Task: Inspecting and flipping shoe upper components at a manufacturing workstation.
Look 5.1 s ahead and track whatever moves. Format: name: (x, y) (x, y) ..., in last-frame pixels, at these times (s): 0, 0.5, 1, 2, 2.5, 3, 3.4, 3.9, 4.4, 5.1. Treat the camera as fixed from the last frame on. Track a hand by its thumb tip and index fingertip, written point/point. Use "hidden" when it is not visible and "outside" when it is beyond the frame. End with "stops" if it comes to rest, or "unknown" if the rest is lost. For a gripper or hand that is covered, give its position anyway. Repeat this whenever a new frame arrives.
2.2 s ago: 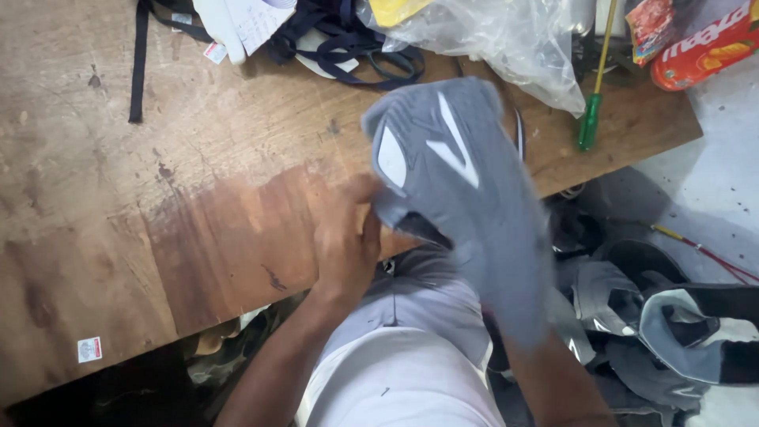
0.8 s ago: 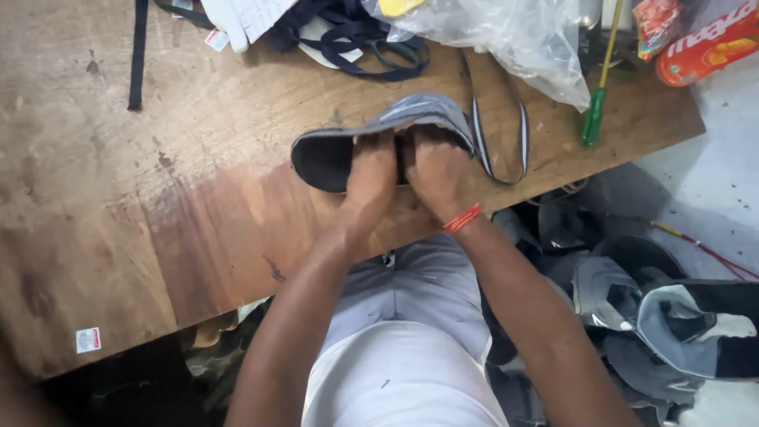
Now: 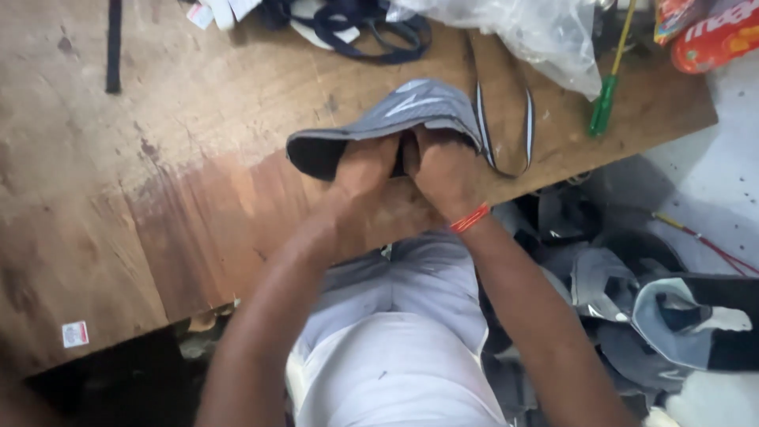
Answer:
grey shoe upper with white logo: (389, 123) (393, 124) (394, 125) (388, 126) (386, 132) (388, 134) (394, 130) (400, 127) (395, 116) (503, 108)
left hand: (391, 145)/(398, 122) (391, 147)/(395, 134) (397, 159)/(395, 140) (391, 150)/(398, 133) (385, 155)/(390, 135) (381, 167)/(387, 139) (377, 173)/(393, 138) (382, 173)/(401, 133) (388, 164)/(406, 142) (469, 225)/(460, 185)
right hand: (410, 141)/(421, 139) (408, 175)/(412, 146) (410, 165)/(412, 135) (418, 181)/(402, 149) (409, 188)/(398, 152) (386, 214)/(396, 154) (386, 223)/(393, 151) (423, 195)/(407, 165) (429, 172)/(415, 152) (504, 172)/(484, 154)

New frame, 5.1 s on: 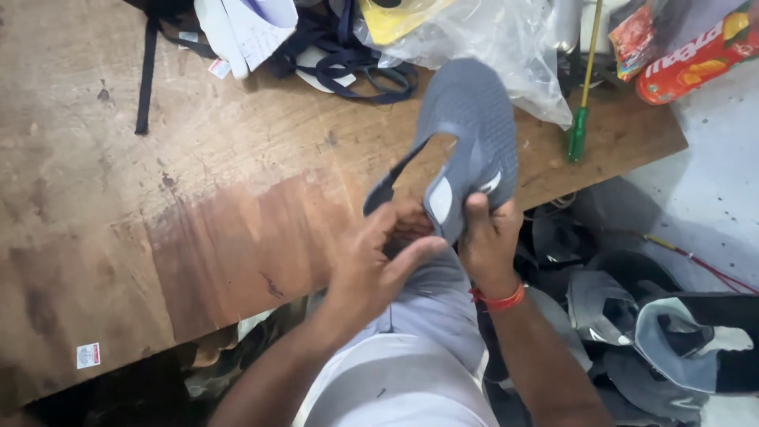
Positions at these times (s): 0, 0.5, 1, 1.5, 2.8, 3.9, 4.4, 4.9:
grey shoe upper with white logo: (463, 142) (463, 125) hidden hidden hidden hidden hidden hidden
left hand: (437, 244)/(429, 209) (454, 220)/(443, 193) (400, 168)/(397, 141) (360, 151)/(337, 120) (356, 152)/(334, 125) (355, 161)/(337, 133) stops
right hand: (468, 197)/(454, 183) (487, 200)/(461, 192) (440, 191)/(445, 192) (457, 172)/(468, 191) (454, 177)/(461, 194) (456, 159)/(464, 176) (473, 146)/(476, 165) (473, 145)/(475, 164)

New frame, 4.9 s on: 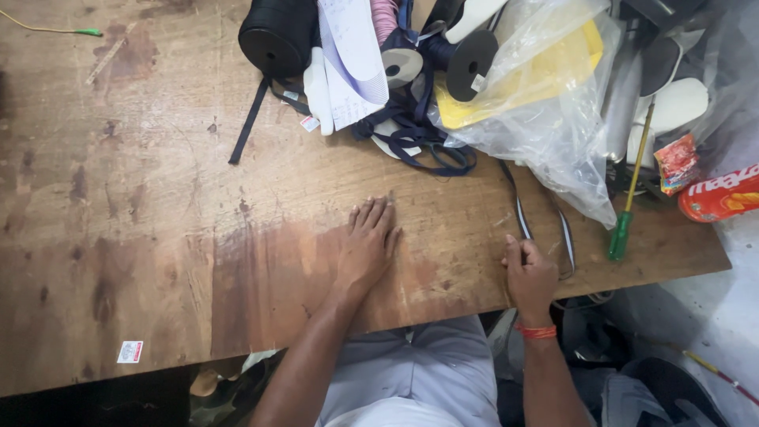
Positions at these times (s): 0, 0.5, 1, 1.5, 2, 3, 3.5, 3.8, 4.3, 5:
left hand: (397, 229)/(388, 203) (398, 230)/(388, 204) (398, 231)/(388, 205) (399, 232)/(387, 202) (419, 246)/(406, 204) (391, 229)/(401, 207) (383, 230)/(388, 229) (382, 222)/(384, 238) (417, 238)/(419, 245) (488, 274)/(486, 264)
right hand: (509, 238)/(509, 255) (509, 239)/(509, 256) (509, 240)/(509, 258) (510, 242)/(510, 259) (511, 244)/(511, 260) (509, 244)/(509, 261) (557, 249)/(533, 261) (580, 258)/(543, 270) (560, 257)/(527, 259) (533, 265)/(510, 239)

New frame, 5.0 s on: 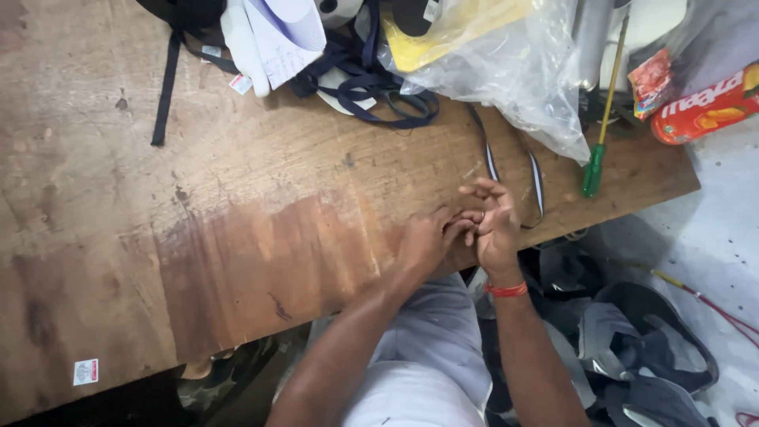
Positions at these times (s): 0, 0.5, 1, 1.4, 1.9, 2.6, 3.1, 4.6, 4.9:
left hand: (465, 222)/(462, 211) (459, 219)/(454, 210) (461, 223)/(454, 216) (461, 222)/(456, 214) (453, 223)/(451, 208) (451, 228)/(462, 213) (446, 228)/(454, 211) (453, 229)/(452, 212) (455, 230)/(453, 216)
right hand: (512, 209)/(484, 181) (504, 200)/(482, 184) (508, 217)/(480, 193) (508, 205)/(479, 192) (484, 199)/(466, 191) (468, 202)/(457, 196) stops

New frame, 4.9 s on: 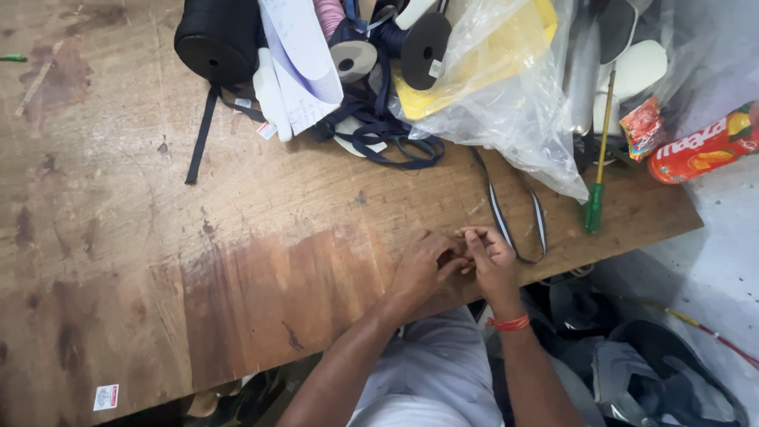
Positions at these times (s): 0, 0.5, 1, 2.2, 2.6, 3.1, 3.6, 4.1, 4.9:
grey shoe upper with white logo and white heel lining: hidden hidden hidden (245, 236) (294, 201) (465, 279) (463, 294) (438, 275) (423, 175)
left hand: (459, 261)/(457, 249) (459, 256)/(458, 247) (459, 255)/(458, 243) (173, 246)/(151, 247) (267, 228)/(248, 205) (380, 230)/(384, 212) (382, 212)/(372, 157) (474, 214)/(485, 197) (409, 231)/(407, 218)
right hand: (471, 233)/(462, 232) (468, 236)/(461, 236) (469, 237)/(464, 240) (466, 240)/(462, 244) (456, 247)/(455, 242) (510, 236)/(509, 202) (502, 249)/(505, 205) (455, 225)/(445, 204) (431, 211)/(420, 203)

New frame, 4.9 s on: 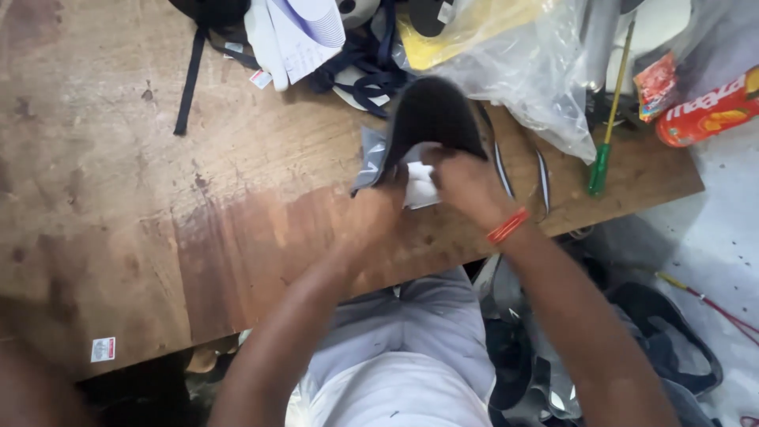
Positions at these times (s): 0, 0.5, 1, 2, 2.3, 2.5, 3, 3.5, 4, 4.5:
grey shoe upper with white logo and white heel lining: (421, 136) (426, 155) (420, 164) (425, 129) (422, 156) (404, 167) (407, 173) (395, 149) (402, 185) (398, 172)
left hand: (405, 196)/(403, 182) (415, 170)/(409, 166) (446, 256)/(423, 199) (422, 219)/(415, 184) (403, 199)/(408, 178) (405, 206)/(407, 184) (397, 215)/(403, 194) (378, 181)/(383, 171) (378, 240)/(403, 215) (391, 205)/(397, 177)
right hand: (429, 174)/(417, 165) (431, 182)/(427, 169) (431, 189)/(428, 182) (411, 170)/(422, 167) (419, 186)/(420, 185) (409, 191)/(407, 182) (421, 207)/(412, 193) (414, 217)/(402, 194) (406, 217)/(396, 180) (419, 217)/(409, 194)

